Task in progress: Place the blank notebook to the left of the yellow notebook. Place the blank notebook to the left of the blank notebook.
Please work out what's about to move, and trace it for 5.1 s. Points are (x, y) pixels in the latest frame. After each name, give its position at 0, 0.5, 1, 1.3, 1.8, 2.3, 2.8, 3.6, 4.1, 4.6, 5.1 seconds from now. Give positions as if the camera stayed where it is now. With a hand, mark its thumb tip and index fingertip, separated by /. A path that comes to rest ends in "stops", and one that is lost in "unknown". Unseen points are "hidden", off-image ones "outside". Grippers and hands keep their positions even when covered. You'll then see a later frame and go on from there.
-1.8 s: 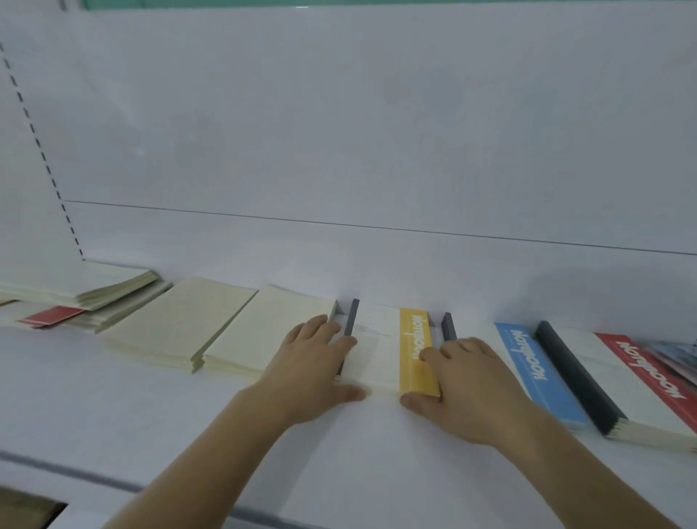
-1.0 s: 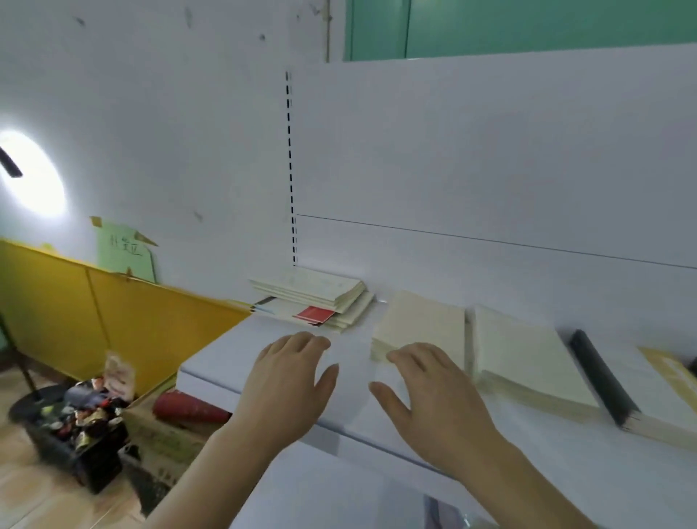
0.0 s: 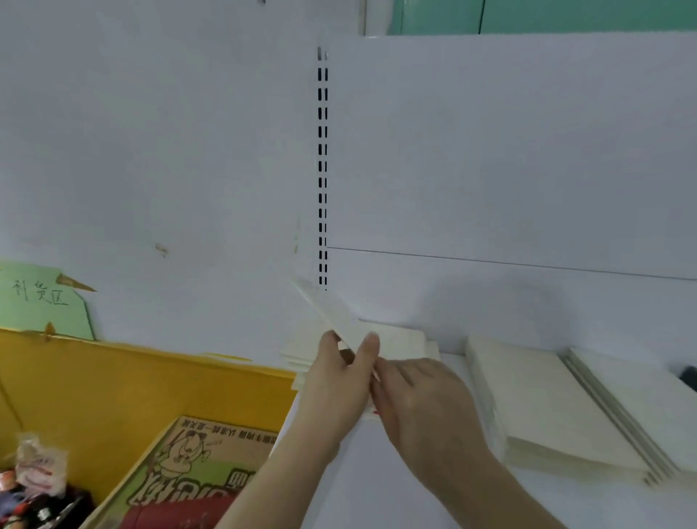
cream blank notebook: (335, 316) (314, 327) (300, 308) (314, 287) hidden hidden hidden hidden hidden hidden hidden
cream blank notebook: (387, 341) (388, 344) (398, 294) (356, 307) (462, 329) (679, 374) (656, 399) (663, 409) (655, 407) (674, 407) (674, 407)
left hand: (367, 330)/(361, 336) (278, 335)/(280, 311) (272, 324)/(274, 297) (330, 315)/(340, 302) (424, 333)/(434, 319) (667, 378)/(598, 317) (690, 411)/(628, 361) outside/(648, 401) outside/(651, 391) (483, 362)/(473, 366) (357, 374)/(348, 354)
right hand: (376, 378)/(377, 381) (381, 376)/(393, 351) (436, 305)/(432, 307) (348, 371)/(356, 338) (513, 365)/(540, 329) outside outside outside outside (573, 406)/(553, 377) (384, 373)/(399, 374)

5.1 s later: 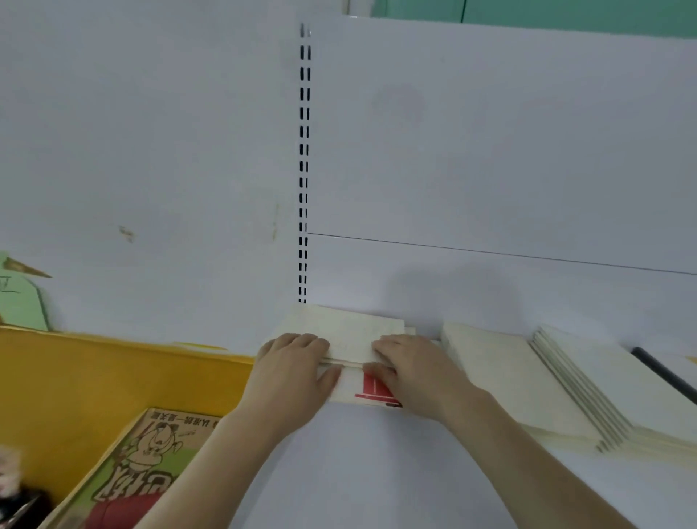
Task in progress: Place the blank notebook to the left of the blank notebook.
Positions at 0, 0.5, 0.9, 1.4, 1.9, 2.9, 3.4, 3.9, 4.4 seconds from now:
cream blank notebook: (343, 333) (325, 289) (321, 296) (281, 284) (297, 267) hidden hidden hidden hidden
cream blank notebook: hidden (297, 329) (374, 340) (361, 313) (344, 277) (530, 343) (526, 371) (530, 372) (528, 380)
left hand: (340, 359)/(330, 340) (354, 304)/(359, 307) (288, 298)/(293, 280) (246, 290)/(248, 273) (317, 287)/(329, 281) (496, 328)/(464, 303) (522, 373)/(467, 357) (530, 425)/(481, 373) (520, 399)/(474, 354)
right hand: (366, 358)/(380, 359) (357, 350)/(351, 345) (367, 361)/(372, 345) (389, 326)/(385, 317) (335, 346)/(346, 310) (558, 416)/(577, 339) (563, 428)/(550, 378) (565, 429)/(558, 396) (564, 393)/(557, 359)

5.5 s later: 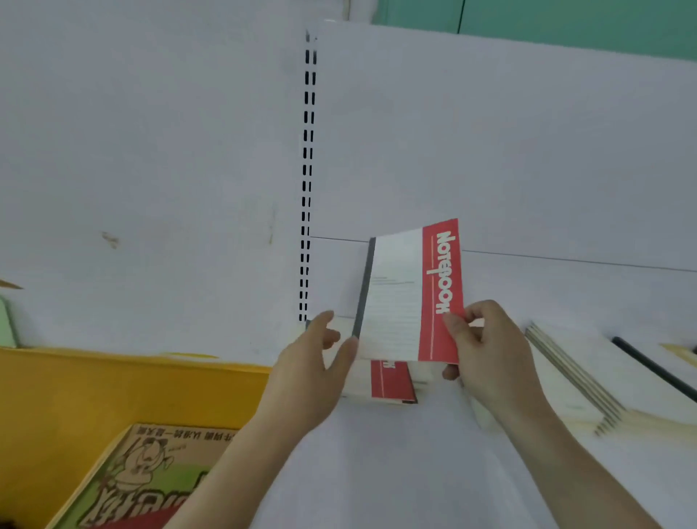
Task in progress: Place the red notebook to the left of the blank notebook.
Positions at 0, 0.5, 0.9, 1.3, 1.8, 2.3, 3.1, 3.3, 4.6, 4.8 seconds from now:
red-striped notebook: (408, 297) (340, 307) (321, 314) (325, 317) (307, 316) (317, 314) hidden hidden hidden hidden
red-striped notebook: (372, 381) (372, 381) (379, 361) (383, 359) (421, 302) (384, 323) outside outside outside outside
left hand: (355, 334)/(336, 304) (307, 309)/(313, 304) (294, 318)/(296, 308) (296, 321)/(296, 312) (280, 323)/(283, 317) (342, 335)/(336, 319) (571, 404)/(575, 370) outside outside outside
right hand: (449, 310)/(457, 322) (425, 314)/(419, 339) (393, 351)/(414, 380) (412, 345)/(433, 364) (457, 297)/(470, 317) (433, 337)/(436, 360) outside outside outside outside

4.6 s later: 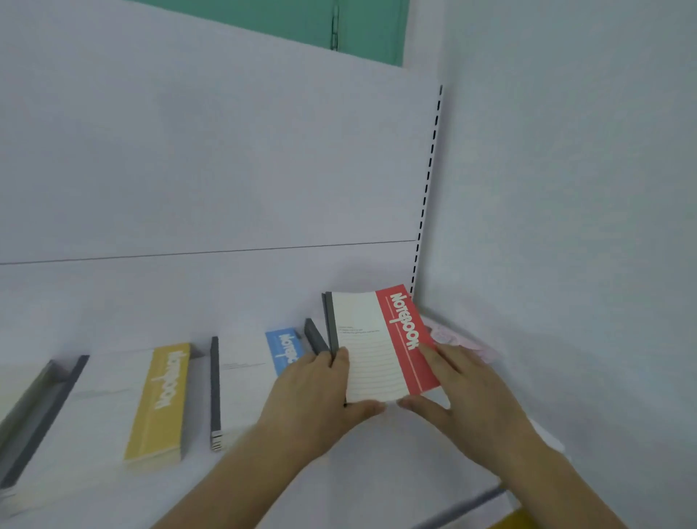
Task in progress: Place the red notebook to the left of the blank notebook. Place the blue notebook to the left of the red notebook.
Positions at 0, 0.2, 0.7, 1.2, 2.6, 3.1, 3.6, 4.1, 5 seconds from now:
red-striped notebook: (381, 344) (388, 338) (404, 336) (398, 337) (353, 410) hidden hidden hidden hidden
left hand: (383, 397)/(345, 342) (385, 385)/(342, 348) (392, 375)/(345, 354) (371, 383)/(339, 363) outside unknown
right hand: (397, 393)/(413, 343) (399, 380)/(401, 334) (399, 377)/(395, 349) (400, 384)/(392, 353) outside unknown

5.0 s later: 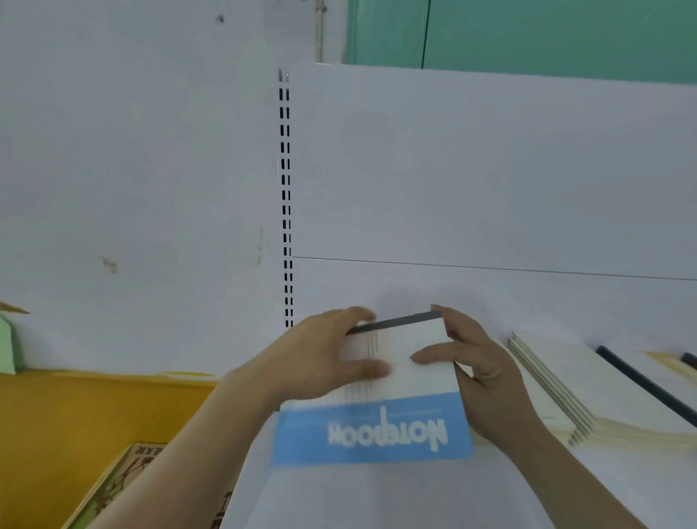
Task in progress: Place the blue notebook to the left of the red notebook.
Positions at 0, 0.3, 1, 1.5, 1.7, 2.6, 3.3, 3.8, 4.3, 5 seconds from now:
blue-striped notebook: (376, 393) (344, 380) (285, 353) (274, 357) (270, 349) (286, 284) (309, 311) (369, 312) hidden hidden
blue-striped notebook: hidden hidden (363, 380) (380, 357) (394, 329) (331, 345) (357, 365) (430, 375) outside outside
left hand: (389, 361)/(377, 322) (337, 337)/(306, 347) (258, 318)/(262, 331) (248, 318)/(254, 330) (243, 310)/(248, 322) (272, 320)/(270, 312) (329, 368)/(334, 338) (393, 350)/(387, 342) outside outside
right hand: (431, 353)/(414, 353) (445, 343)/(435, 320) (378, 409)/(366, 388) (421, 366)/(407, 360) (439, 329)/(428, 327) (373, 358)/(368, 375) (397, 334)/(395, 317) (463, 394)/(467, 361) outside outside

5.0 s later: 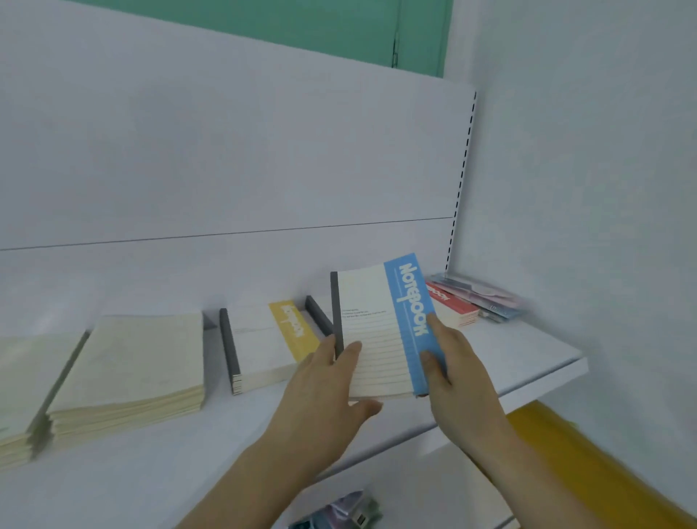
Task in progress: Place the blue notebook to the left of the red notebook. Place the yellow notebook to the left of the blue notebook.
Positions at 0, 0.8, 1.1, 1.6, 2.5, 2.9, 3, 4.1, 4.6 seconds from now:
blue-striped notebook: (387, 329) (384, 306) (384, 303) (381, 304) (384, 311) hidden hidden hidden hidden
left hand: (382, 386)/(361, 328) (373, 341)/(351, 325) (364, 342)/(340, 333) (366, 349)/(340, 332) (252, 391)/(220, 394) outside outside outside outside
right hand: (425, 347)/(428, 308) (395, 337)/(383, 306) (393, 334)/(379, 306) (395, 340)/(378, 311) (291, 389)/(282, 352) outside outside outside outside

